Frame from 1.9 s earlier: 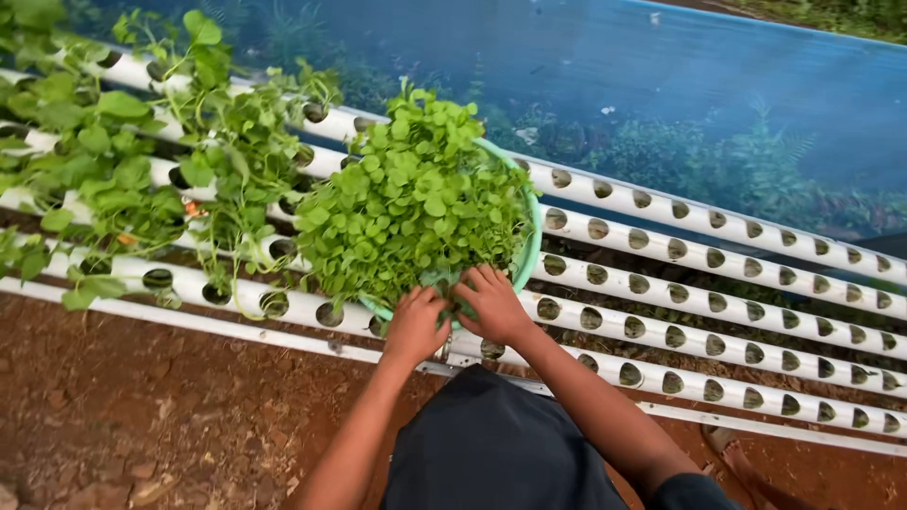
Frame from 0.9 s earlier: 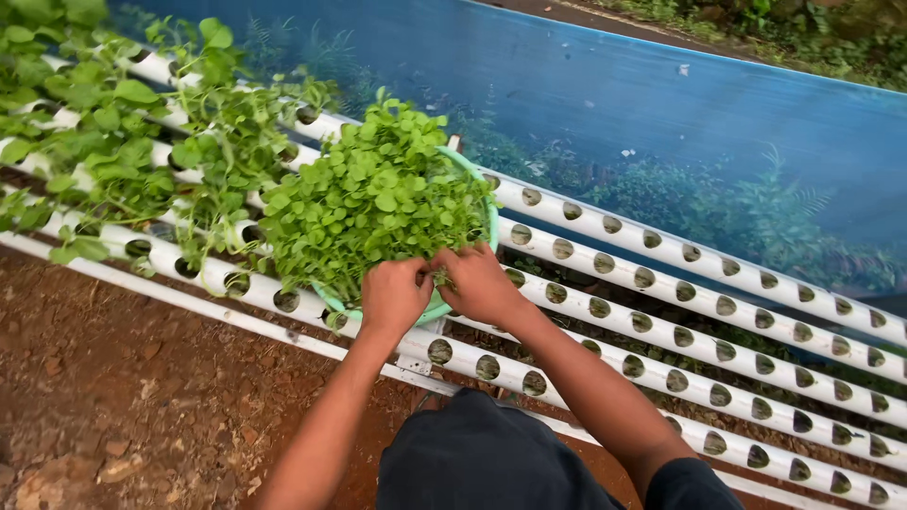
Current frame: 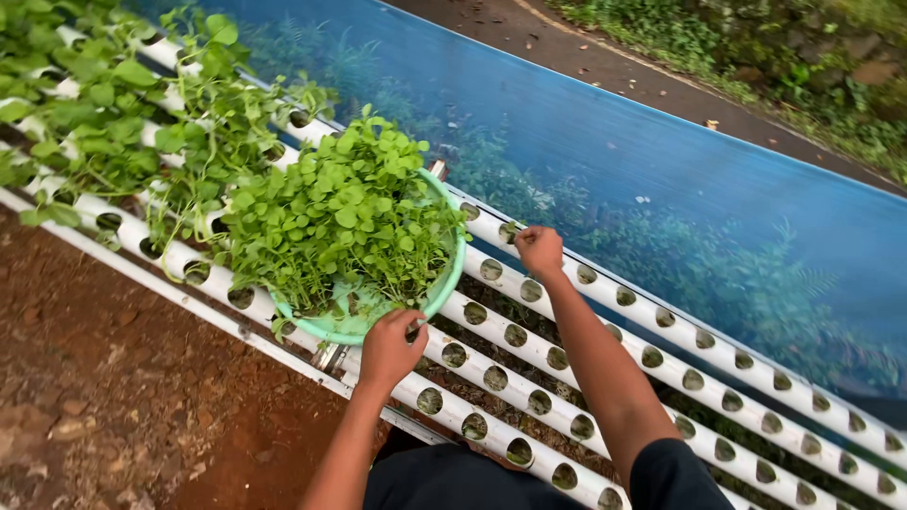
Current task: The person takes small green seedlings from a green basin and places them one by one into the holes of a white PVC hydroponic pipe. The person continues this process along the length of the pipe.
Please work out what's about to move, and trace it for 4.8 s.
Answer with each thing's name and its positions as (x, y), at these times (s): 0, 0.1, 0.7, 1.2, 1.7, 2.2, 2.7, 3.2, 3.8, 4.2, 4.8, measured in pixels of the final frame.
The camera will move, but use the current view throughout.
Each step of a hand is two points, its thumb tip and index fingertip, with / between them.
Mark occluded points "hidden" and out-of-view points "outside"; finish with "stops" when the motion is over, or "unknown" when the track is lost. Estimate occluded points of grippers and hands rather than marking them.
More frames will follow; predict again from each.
small green seedling: hidden hidden hidden (346, 289) (320, 273) (457, 258) (511, 264) (479, 267) stops
small green seedling: hidden hidden hidden hidden hidden hidden hidden hidden hidden (347, 291) (509, 254)
left hand: (424, 328)/(425, 319) (410, 338)/(413, 330) (319, 315)/(317, 304) (330, 327)/(329, 325) (291, 316)/(297, 275) (422, 280)/(421, 253) (490, 286)/(498, 272) (435, 318)/(437, 311) (333, 312)/(329, 308) (333, 311)/(329, 304) (337, 313)/(335, 304)
right hand: (520, 240)/(516, 238) (517, 234)/(513, 231) (450, 257)/(444, 252) (351, 321)/(353, 322) (330, 297)/(331, 296) (429, 268)/(434, 263) (502, 268)/(505, 271) (474, 268)/(478, 270) (350, 309)/(362, 296) (337, 316)/(339, 311) (497, 256)/(508, 246)

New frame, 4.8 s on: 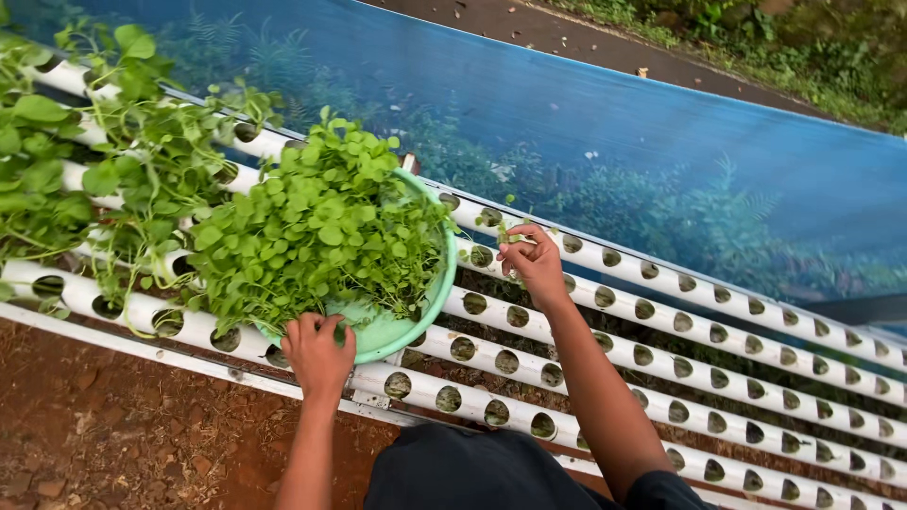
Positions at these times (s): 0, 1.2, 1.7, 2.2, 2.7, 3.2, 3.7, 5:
small green seedling: (516, 241) (490, 303) stops
small green seedling: hidden hidden (321, 300) (330, 293) (472, 306) (484, 320) (460, 327) (453, 330)
left hand: (343, 332)/(340, 323) (311, 343)/(310, 332) (314, 343)/(298, 331) (316, 342)/(302, 330) (371, 346)/(368, 344) (377, 343)/(378, 340) (356, 351)/(355, 349) (291, 333)/(221, 297)
right hand: (501, 245)/(510, 232) (370, 333)/(367, 324) (320, 327)/(323, 316) (336, 316)/(339, 320) (462, 312)/(461, 311) (471, 344)/(481, 349) (467, 349)/(467, 341) (311, 340)/(315, 333)

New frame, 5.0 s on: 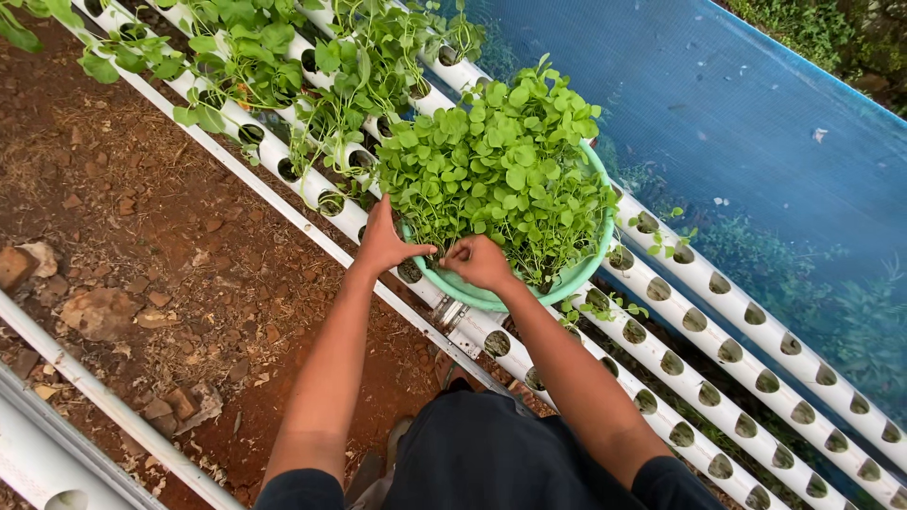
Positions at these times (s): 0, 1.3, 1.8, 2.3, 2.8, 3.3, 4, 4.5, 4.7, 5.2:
small green seedling: (448, 241) (506, 278) (605, 351) (533, 377) (537, 371) stops
small green seedling: hidden hidden hidden hidden hidden hidden (424, 227) (432, 242) (439, 249) (516, 270)
left hand: (439, 251)/(386, 194) (442, 265)/(404, 219) (521, 310)/(523, 297) (533, 312)/(535, 301) (503, 303)/(497, 296) (414, 282)/(424, 259) (414, 288)/(422, 252) (422, 290)/(428, 260) (426, 288)/(426, 267) (517, 313)/(508, 298)
right hand: (442, 264)/(446, 261) (504, 310)/(498, 307) (569, 373)/(570, 359) (536, 392)/(549, 384) (536, 365)/(531, 343) (429, 271)/(437, 260) (426, 255)/(428, 249) (433, 270)/(433, 264) (442, 284)/(440, 276) (527, 335)/(519, 325)

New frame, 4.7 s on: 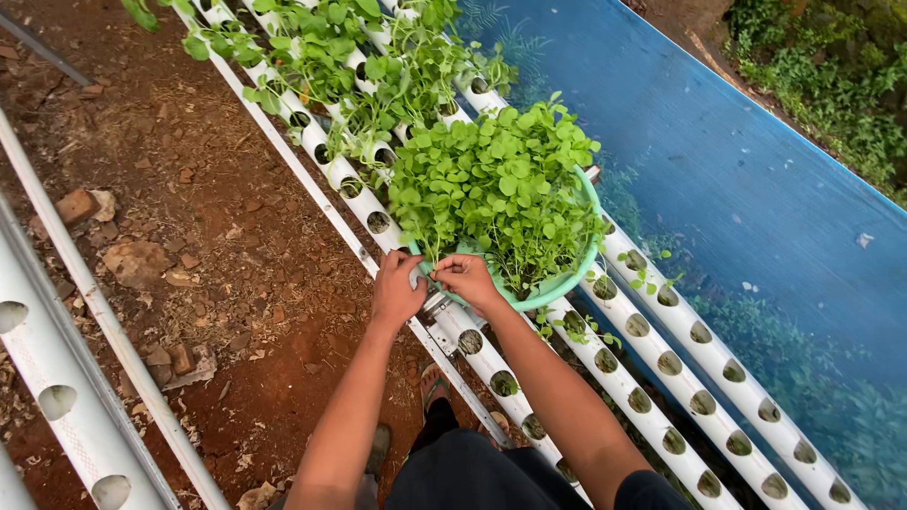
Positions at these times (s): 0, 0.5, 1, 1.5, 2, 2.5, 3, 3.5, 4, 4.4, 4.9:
small green seedling: (437, 244) (495, 263) (727, 346) (687, 306) (680, 291) stops
small green seedling: hidden hidden hidden hidden hidden hidden hidden (438, 239) (432, 247) (536, 286) (700, 351)
small green seedling: hidden hidden hidden hidden hidden hidden hidden (432, 240) (423, 248) (526, 282) (684, 340)
left hand: (418, 277)/(423, 260) (490, 306)/(486, 293) (591, 371)/(600, 352) (488, 321)/(488, 303) (491, 319)/(488, 305) (410, 267)/(411, 253) (404, 268)/(415, 253) (405, 268)/(417, 257) (414, 289)/(415, 285) (469, 317)/(474, 299) (506, 318)/(501, 306)
right hand: (433, 277)/(433, 270) (494, 326)/(488, 315) (666, 344)/(667, 345) (655, 299)/(649, 304) (642, 302)/(644, 298) (421, 267)/(428, 262) (419, 260)/(428, 262) (426, 257)/(431, 260) (421, 277)/(424, 278) (522, 325)/(522, 321) (657, 339)/(653, 348)

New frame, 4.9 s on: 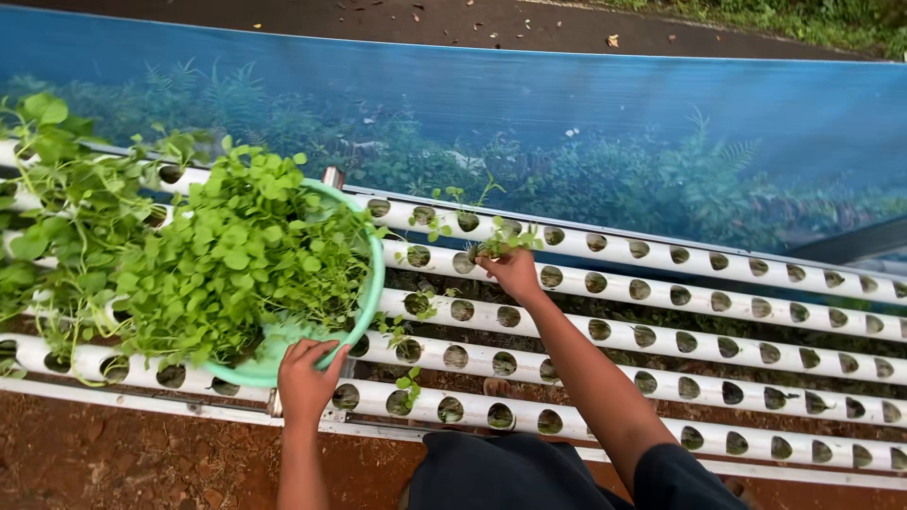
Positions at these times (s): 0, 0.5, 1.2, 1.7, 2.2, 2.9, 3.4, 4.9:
small green seedling: (510, 241) (497, 254) (507, 265) (508, 261) (497, 253) (511, 236) (474, 252) (441, 283)
small green seedling: (495, 242) (488, 250) (497, 247) (490, 242) (463, 262) (452, 298) (475, 306) (458, 300)
left hand: (347, 349)/(337, 342) (418, 303)/(413, 295) (481, 277)/(477, 268) (481, 279)/(476, 273) (462, 302)/(462, 298) (475, 319)/(474, 313) (471, 312)/(469, 305) (244, 359)/(232, 360)
right hand: (476, 258)/(482, 265) (477, 261)/(486, 269) (484, 276)/(491, 276) (481, 277)/(481, 272) (480, 252)/(478, 251) (491, 250)/(487, 246) (469, 260)/(473, 263) (266, 340)/(269, 335)

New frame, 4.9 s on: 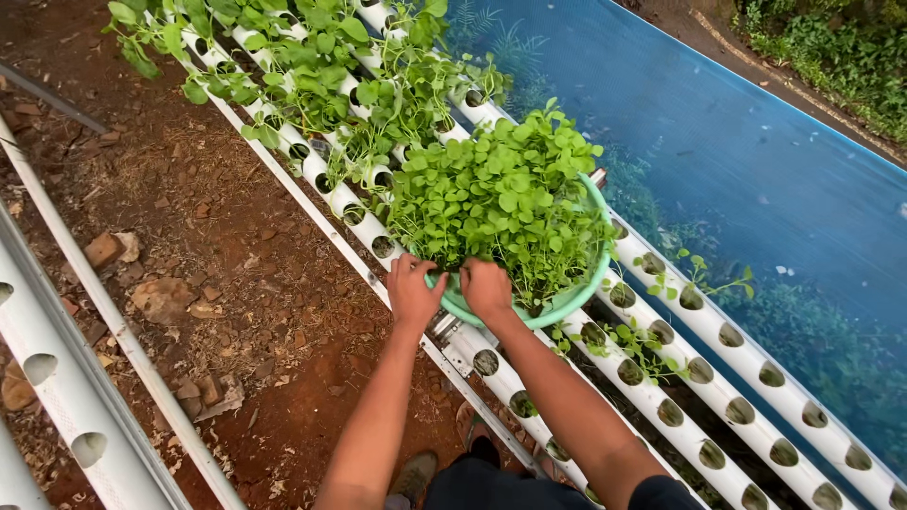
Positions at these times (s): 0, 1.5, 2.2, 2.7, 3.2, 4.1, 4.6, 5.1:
small green seedling: hidden hidden hidden (470, 257) (473, 272) (575, 283) (690, 372) (611, 402)
small green seedling: hidden hidden hidden (461, 257) (463, 271) (558, 288) (617, 353) (602, 387)
left hand: (443, 274)/(435, 269) (448, 269)/(440, 265) (451, 270)/(440, 264) (452, 271)/(440, 266) (457, 287)/(461, 294) (539, 310)/(550, 299) (616, 362)/(630, 350) (596, 398)/(597, 389)
right hand: (462, 271)/(464, 268) (455, 272)/(461, 268) (459, 272)/(460, 269) (459, 272)/(461, 270) (456, 305)/(455, 301) (553, 302)/(555, 300) (669, 375)/(667, 377) (612, 410)/(613, 407)

